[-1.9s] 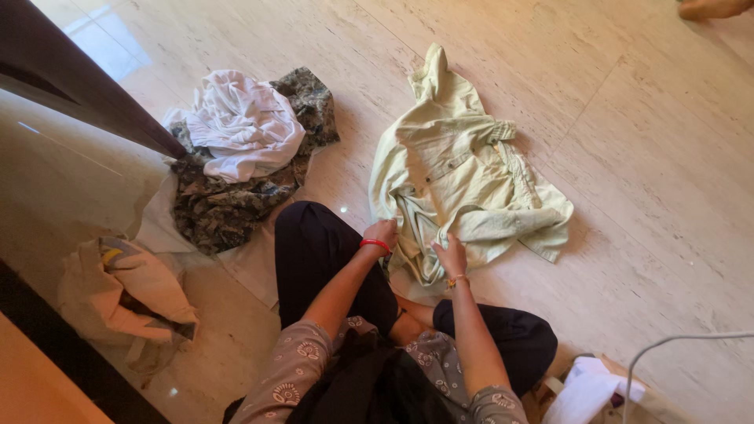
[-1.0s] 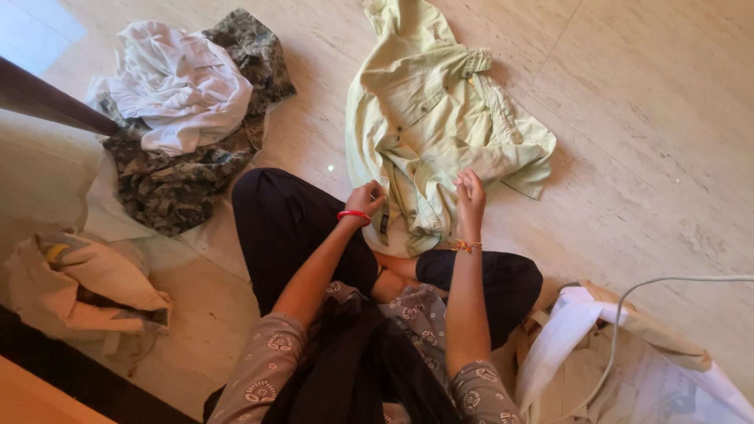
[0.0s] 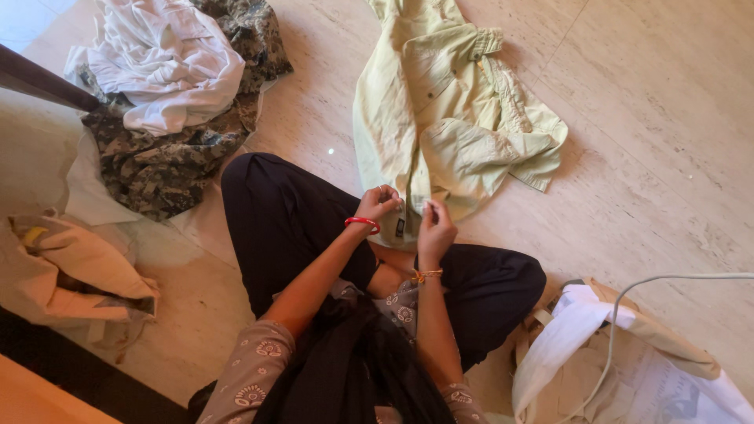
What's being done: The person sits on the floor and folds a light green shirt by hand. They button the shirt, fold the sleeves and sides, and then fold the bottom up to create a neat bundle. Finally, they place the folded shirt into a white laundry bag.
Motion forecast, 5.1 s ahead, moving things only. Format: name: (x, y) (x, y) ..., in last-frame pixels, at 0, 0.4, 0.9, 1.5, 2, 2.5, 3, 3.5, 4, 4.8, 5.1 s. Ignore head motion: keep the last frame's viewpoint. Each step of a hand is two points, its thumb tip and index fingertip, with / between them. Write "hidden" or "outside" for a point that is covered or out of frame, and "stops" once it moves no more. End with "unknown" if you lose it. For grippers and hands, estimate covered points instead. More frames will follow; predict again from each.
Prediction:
light green shirt: (442, 115) (448, 109) (453, 110) (449, 105) (447, 101) (447, 103) (448, 102) (447, 108) (458, 120) (451, 113) (450, 112)
left hand: (399, 199)/(397, 199) (403, 198)/(400, 198) (410, 206)/(407, 205) (404, 203)/(402, 202) (404, 203)/(402, 201) (406, 206)/(400, 201) (401, 198)/(400, 202) (413, 203)/(406, 189) (381, 173)/(382, 175) (406, 189)/(401, 190) (406, 189)/(400, 190)
right hand: (428, 202)/(431, 200) (449, 201)/(454, 198) (421, 203)/(425, 197) (412, 206)/(415, 200) (415, 208)/(414, 204) (408, 205)/(413, 203) (411, 203)/(409, 203) (418, 196)/(425, 196) (444, 195)/(443, 193) (416, 192)/(420, 188) (411, 195)/(415, 189)

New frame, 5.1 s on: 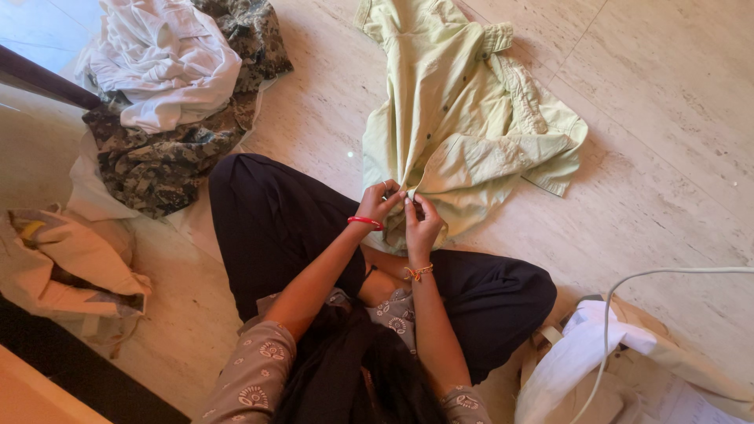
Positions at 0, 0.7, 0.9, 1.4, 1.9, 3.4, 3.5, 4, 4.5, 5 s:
left hand: (403, 193)/(398, 194) (403, 201)/(400, 200) (400, 198)/(398, 200) (400, 206)/(400, 195) (408, 193)/(404, 188) (409, 191)/(409, 188) (412, 193)/(408, 190) (414, 191)/(413, 192) (415, 189)/(415, 191) (418, 185)/(412, 172)
right hand: (408, 200)/(412, 194) (404, 205)/(409, 200) (411, 204)/(411, 202) (416, 188)/(428, 192) (430, 197)/(428, 197) (414, 195)/(417, 193) (415, 194)/(419, 191) (418, 192)/(420, 192) (426, 188)/(423, 186) (429, 172)/(441, 172)

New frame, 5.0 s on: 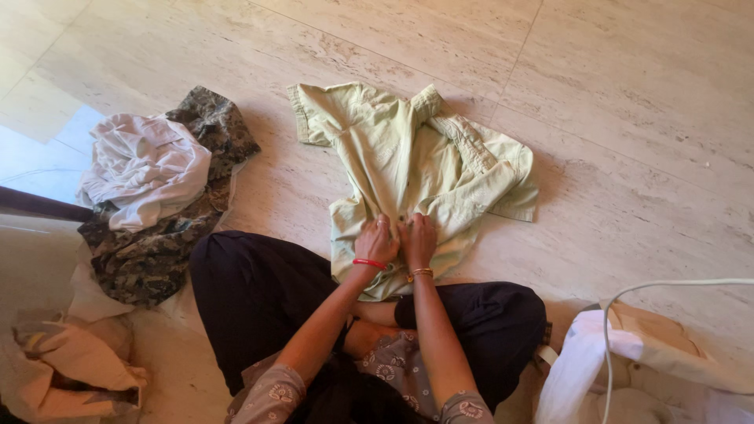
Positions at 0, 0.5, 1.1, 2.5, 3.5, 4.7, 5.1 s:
light green shirt: (408, 174) (410, 178) (396, 178) (389, 185) (382, 188) (401, 187) (406, 184)
left hand: (391, 235)/(383, 225) (390, 217)/(385, 212) (383, 223)/(383, 223) (388, 242)/(386, 242) (385, 242)/(385, 243) (390, 237)/(388, 231) (397, 216)/(395, 212)
right hand: (398, 221)/(409, 219) (409, 222)/(413, 222) (391, 231)/(408, 234) (391, 243)/(389, 242) (387, 248)/(387, 243) (400, 226)/(411, 233) (415, 225)/(416, 225)

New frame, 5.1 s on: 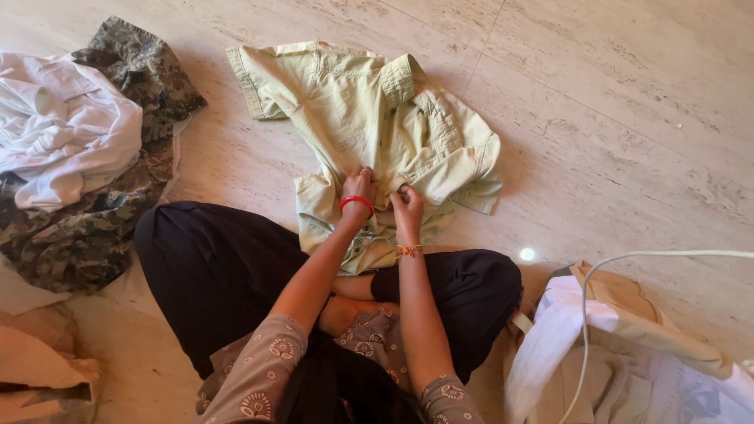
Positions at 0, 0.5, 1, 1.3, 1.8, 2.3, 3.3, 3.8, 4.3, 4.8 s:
light green shirt: (383, 147) (375, 150) (364, 151) (364, 150) (366, 151) (374, 158) (380, 159) (373, 173) stops
left hand: (373, 182)/(372, 179) (368, 203)/(365, 194) (363, 207)/(358, 199) (363, 207)/(358, 204) (366, 212)/(356, 204) (366, 215)/(366, 208) (379, 188)/(372, 186) (378, 209)/(372, 208) stops
right hand: (393, 192)/(394, 192) (379, 204)/(379, 197) (372, 211)/(380, 204) (376, 212)/(380, 204) (371, 214)/(374, 208) (395, 195)/(399, 190) (396, 196)/(409, 191) (404, 214)/(409, 216) (379, 221)/(386, 215) (378, 221)/(384, 215)

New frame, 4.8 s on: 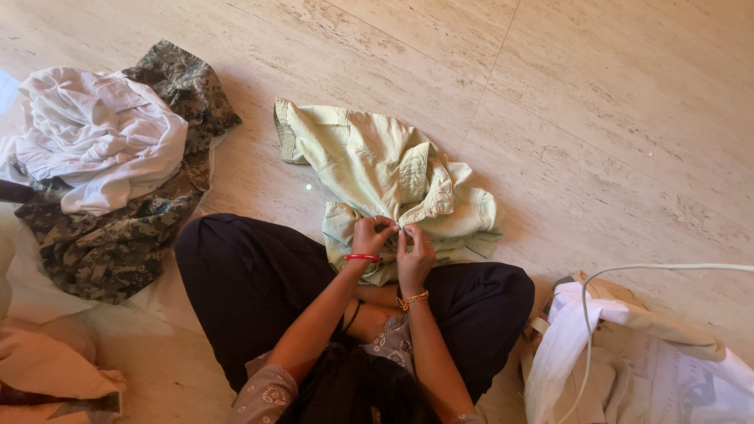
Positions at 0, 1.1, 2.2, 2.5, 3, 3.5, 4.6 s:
left hand: (396, 228)/(393, 225) (393, 222)/(392, 222) (404, 243)/(397, 236) (407, 190)/(401, 187) (399, 209)/(396, 205) (402, 219)/(395, 216) (383, 226)/(379, 226)
right hand: (402, 232)/(407, 226) (398, 229)/(406, 221) (437, 210)/(443, 203) (441, 211)/(443, 205) (428, 213)/(429, 210) (437, 217)/(438, 221) (392, 229)/(395, 224)

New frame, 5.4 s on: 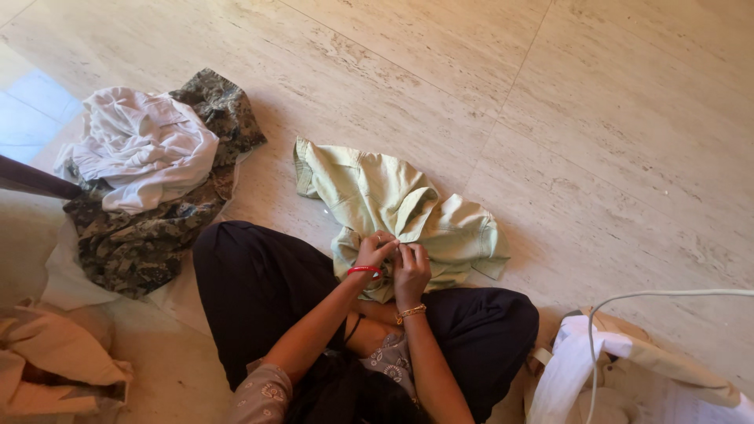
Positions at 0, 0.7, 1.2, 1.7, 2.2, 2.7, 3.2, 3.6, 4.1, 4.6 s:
light green shirt: (398, 218) (396, 220) (391, 218) (397, 222) (403, 224) (401, 222) (404, 233) (412, 241) (404, 249) (396, 241)
left hand: (395, 243)/(395, 244) (396, 247)/(395, 244) (399, 247)/(397, 242) (405, 247)/(406, 241) (404, 257)/(404, 241) (423, 194)/(417, 193) (394, 218)/(395, 209) (385, 235)/(393, 231) (379, 238)/(388, 234) (388, 238)/(390, 226)
right hand: (397, 250)/(400, 244) (397, 253)/(400, 248) (400, 250)/(402, 243) (415, 249)/(414, 243) (430, 234)/(434, 233) (450, 242)/(449, 239) (450, 235)/(450, 226) (461, 255)/(459, 250) (459, 248)/(455, 246) (464, 239)/(458, 243)

